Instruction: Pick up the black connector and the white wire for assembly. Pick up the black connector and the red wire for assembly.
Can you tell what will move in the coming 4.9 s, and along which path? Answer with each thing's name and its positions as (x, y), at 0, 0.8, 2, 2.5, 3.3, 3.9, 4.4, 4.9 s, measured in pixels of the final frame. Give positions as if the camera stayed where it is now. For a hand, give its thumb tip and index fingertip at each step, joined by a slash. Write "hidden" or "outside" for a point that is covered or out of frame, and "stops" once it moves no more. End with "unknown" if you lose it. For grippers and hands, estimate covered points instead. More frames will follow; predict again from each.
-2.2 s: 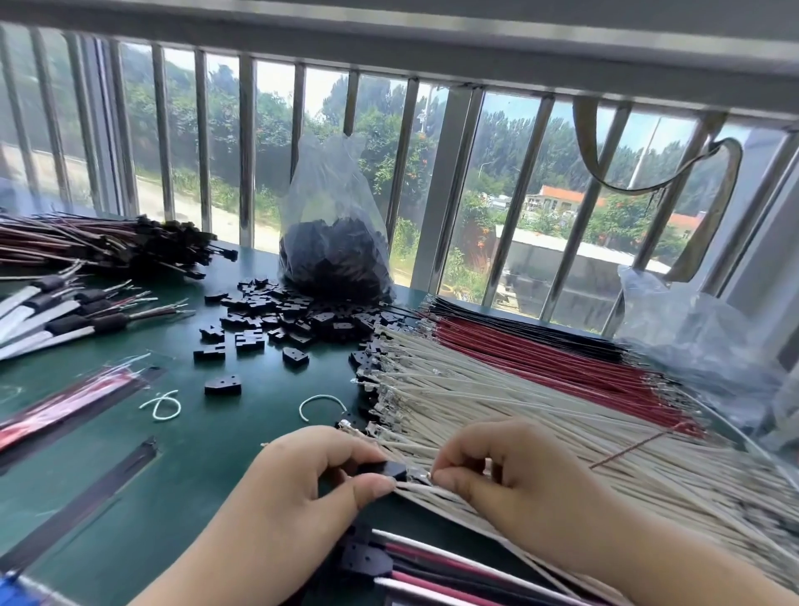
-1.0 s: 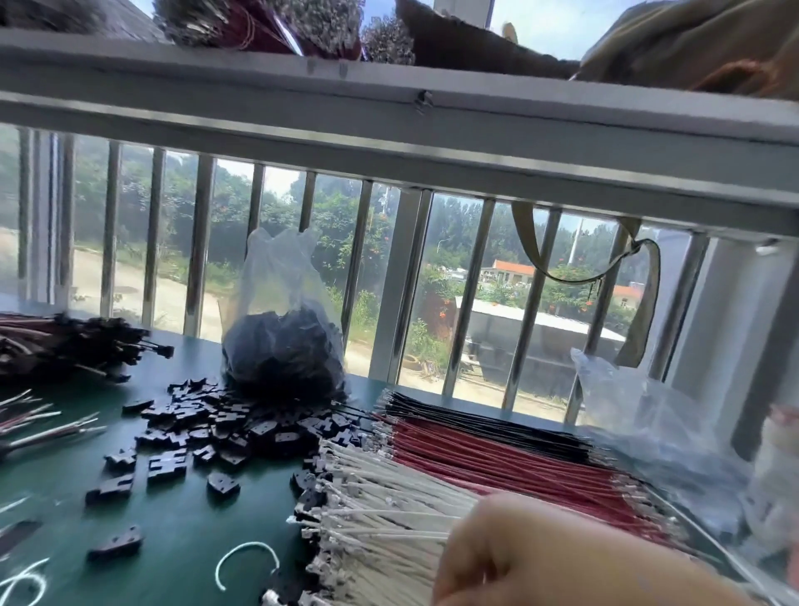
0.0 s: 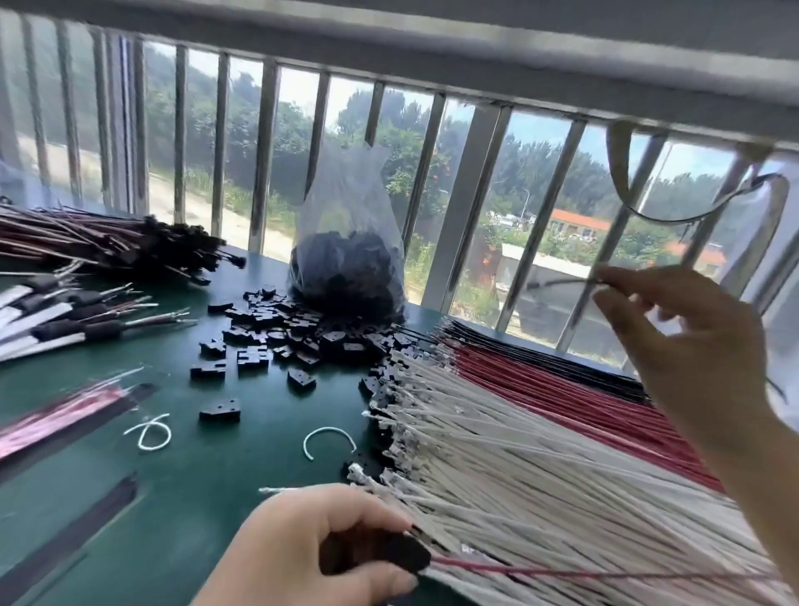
black connector: hidden (406, 576) (410, 576) (353, 505) hidden hidden hidden hidden
red wire: hidden outside outside (505, 540) hidden hidden hidden hidden
black wire: hidden (683, 573) (620, 522) (497, 529) hidden hidden hidden hidden
white wire: hidden outside outside (505, 553) hidden hidden hidden hidden
black connector: (220, 411) (220, 411) (220, 411) (220, 411) (233, 418) (305, 485) (340, 521) (381, 554)
white wire: hidden hidden hidden hidden hidden (457, 522) (445, 505) (458, 552)

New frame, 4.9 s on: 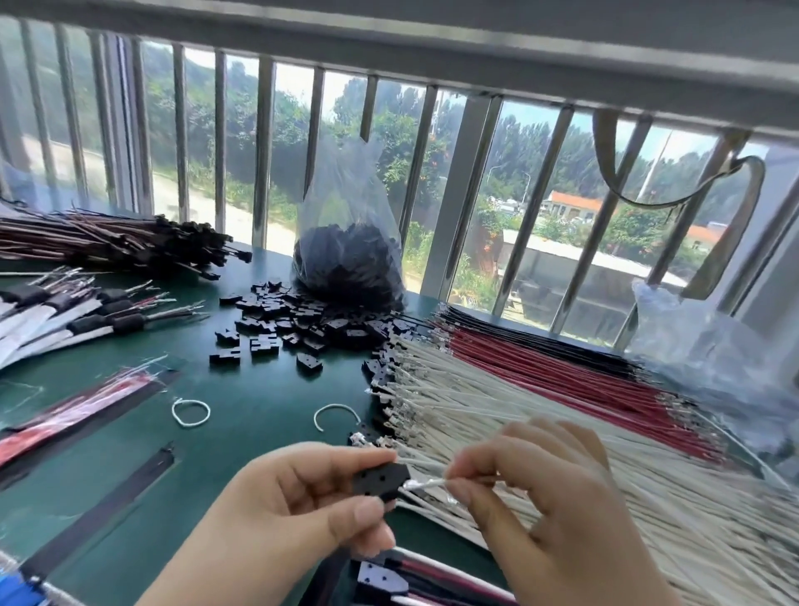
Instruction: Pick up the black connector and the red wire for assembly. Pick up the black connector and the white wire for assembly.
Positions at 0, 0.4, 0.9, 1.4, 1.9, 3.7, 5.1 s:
black connector: (381, 481) (389, 498) (382, 494) (382, 500) (393, 525) hidden (379, 518)
white wire: (443, 482) (432, 496) (462, 520) (483, 531) (475, 533) hidden (438, 534)
left hand: (390, 575)/(396, 461) (389, 530)/(415, 504) (383, 532)/(393, 480) (363, 540)/(399, 490) (407, 558)/(399, 541) unknown
right hand: (442, 488)/(445, 489) (434, 487)/(437, 505) (413, 537)/(411, 509) (421, 541)/(409, 515) (433, 540)/(424, 517) unknown

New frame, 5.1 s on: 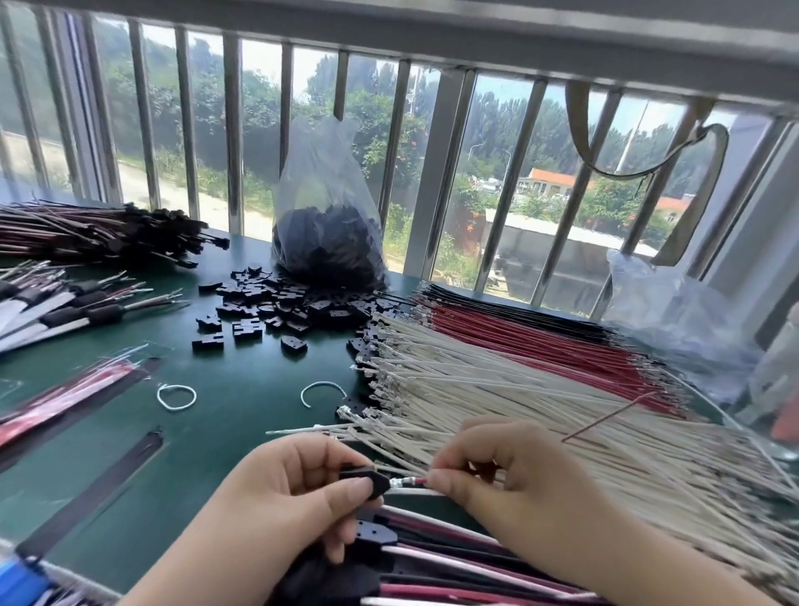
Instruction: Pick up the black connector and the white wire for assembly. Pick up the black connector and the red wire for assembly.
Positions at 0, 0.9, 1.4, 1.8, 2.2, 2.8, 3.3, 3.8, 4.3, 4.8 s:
white wire: (422, 492) hidden hidden hidden hidden (465, 508) (429, 507) (429, 506) hidden hidden
red wire: (581, 431) hidden hidden hidden hidden (449, 491) (612, 500) (609, 499) hidden hidden
black wire: hidden hidden hidden hidden hidden (501, 467) (564, 434) (547, 419) hidden hidden

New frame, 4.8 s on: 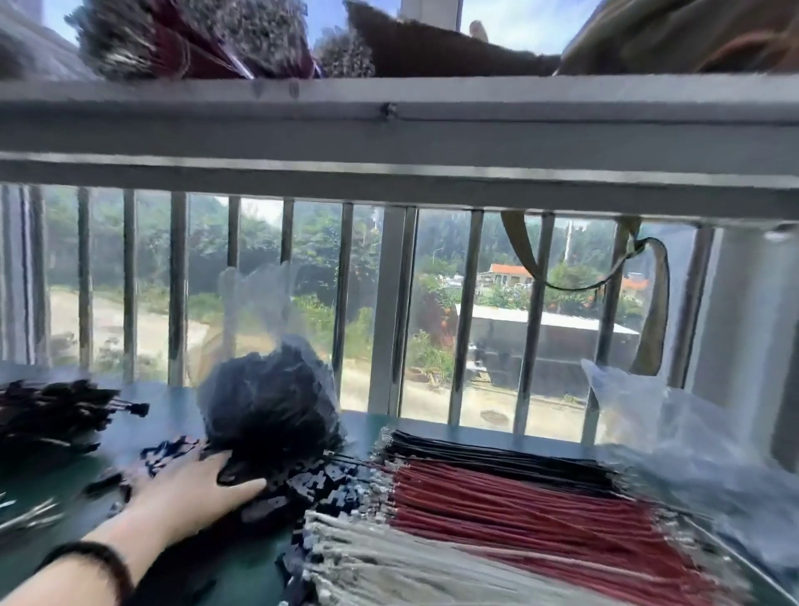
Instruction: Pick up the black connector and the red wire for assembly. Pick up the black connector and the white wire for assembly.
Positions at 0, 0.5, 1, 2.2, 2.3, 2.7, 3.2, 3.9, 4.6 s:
bunch of black connectors: (198, 534) (156, 600) outside stops

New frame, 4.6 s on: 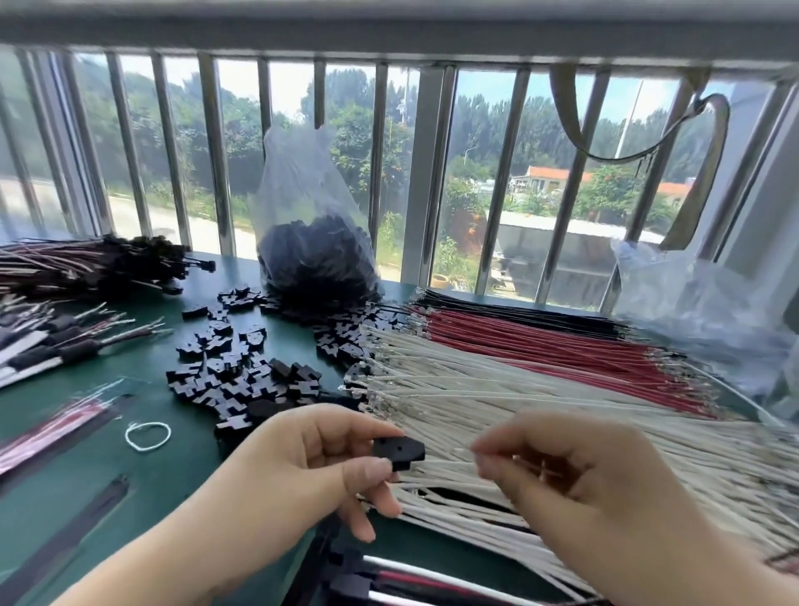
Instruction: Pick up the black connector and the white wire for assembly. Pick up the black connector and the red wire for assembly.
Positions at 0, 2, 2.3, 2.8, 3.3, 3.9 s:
black connector: (398, 451) hidden (362, 444) (359, 441) (366, 454) (363, 456)
white wire: (524, 462) hidden hidden (466, 459) (436, 471) (427, 480)
red wire: hidden hidden (466, 340) (589, 364) (615, 432) (608, 433)

